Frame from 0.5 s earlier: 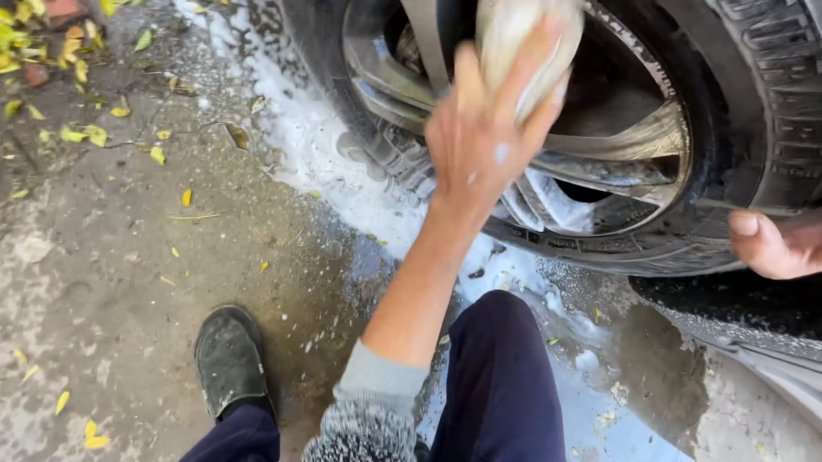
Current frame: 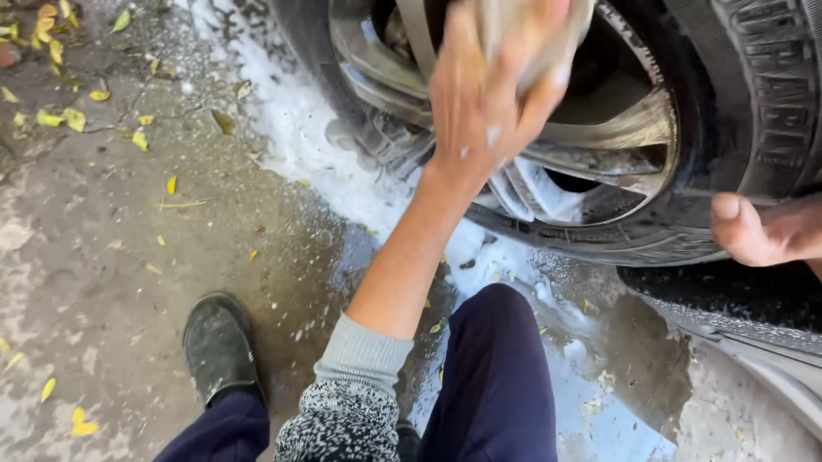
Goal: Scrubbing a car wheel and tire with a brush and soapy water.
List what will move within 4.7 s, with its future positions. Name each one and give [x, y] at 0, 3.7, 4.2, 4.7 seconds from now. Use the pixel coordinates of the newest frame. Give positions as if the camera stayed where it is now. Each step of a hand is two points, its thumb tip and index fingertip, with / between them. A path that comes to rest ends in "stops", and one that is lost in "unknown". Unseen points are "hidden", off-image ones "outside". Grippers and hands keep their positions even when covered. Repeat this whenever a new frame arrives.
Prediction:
cream scrub brush: [533, 32] [624, 193] [627, 198] [657, 160]
left hand: [558, 67]/[548, 9] [672, 220]/[646, 187] [677, 205]/[638, 174] [694, 187]/[648, 144]

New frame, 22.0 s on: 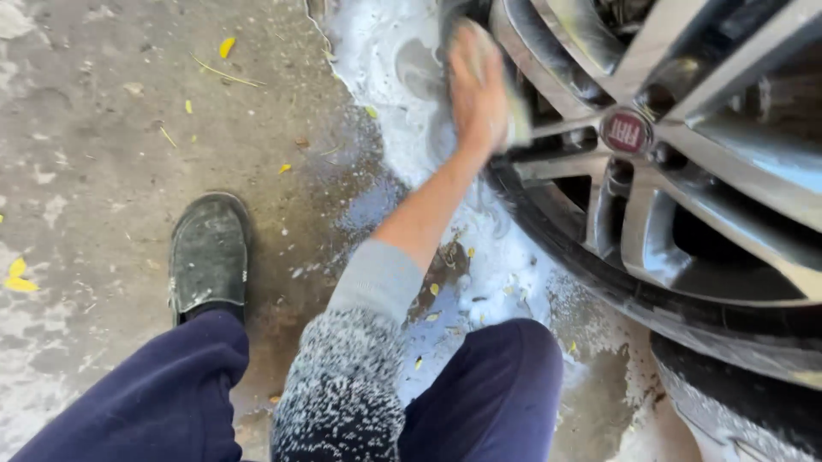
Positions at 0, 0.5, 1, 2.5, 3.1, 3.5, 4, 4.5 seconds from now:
cream scrub brush: [498, 92] [513, 86] [531, 120] [575, 82] [572, 11] [605, 40] [645, 54] outside
left hand: [514, 62]/[485, 34] [504, 40]/[475, 20] [512, 156]/[540, 119] [573, 38]/[529, 7] outside [635, 65]/outside [654, 88]/[619, 15] outside

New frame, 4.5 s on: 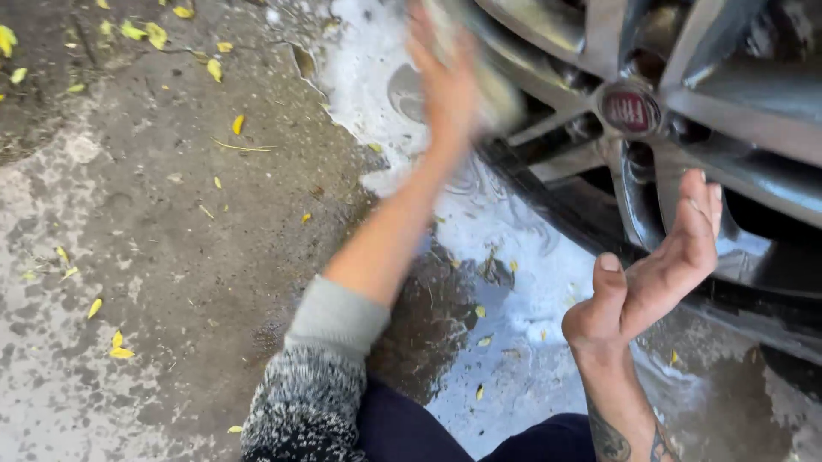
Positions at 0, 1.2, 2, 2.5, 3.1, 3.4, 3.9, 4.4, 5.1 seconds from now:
cream scrub brush: [475, 71] [591, 100] [553, 127] [520, 60] [526, 53] [485, 36] [455, 39] [457, 83] [472, 110]
left hand: [464, 35]/[413, 30] [610, 161]/[596, 104] [523, 43]/[468, 25] outside outside/[457, 1] outside [446, 32]/[450, 3] [481, 103]/[455, 70] [477, 139]/[484, 107]
right hand: [605, 248]/[688, 200] [627, 250]/[756, 211] [597, 262]/[715, 224] [582, 253]/[704, 216] [572, 257]/[685, 216] [578, 252]/[698, 219] [595, 261]/[720, 234] [597, 246]/[715, 220] [594, 242]/[712, 209]

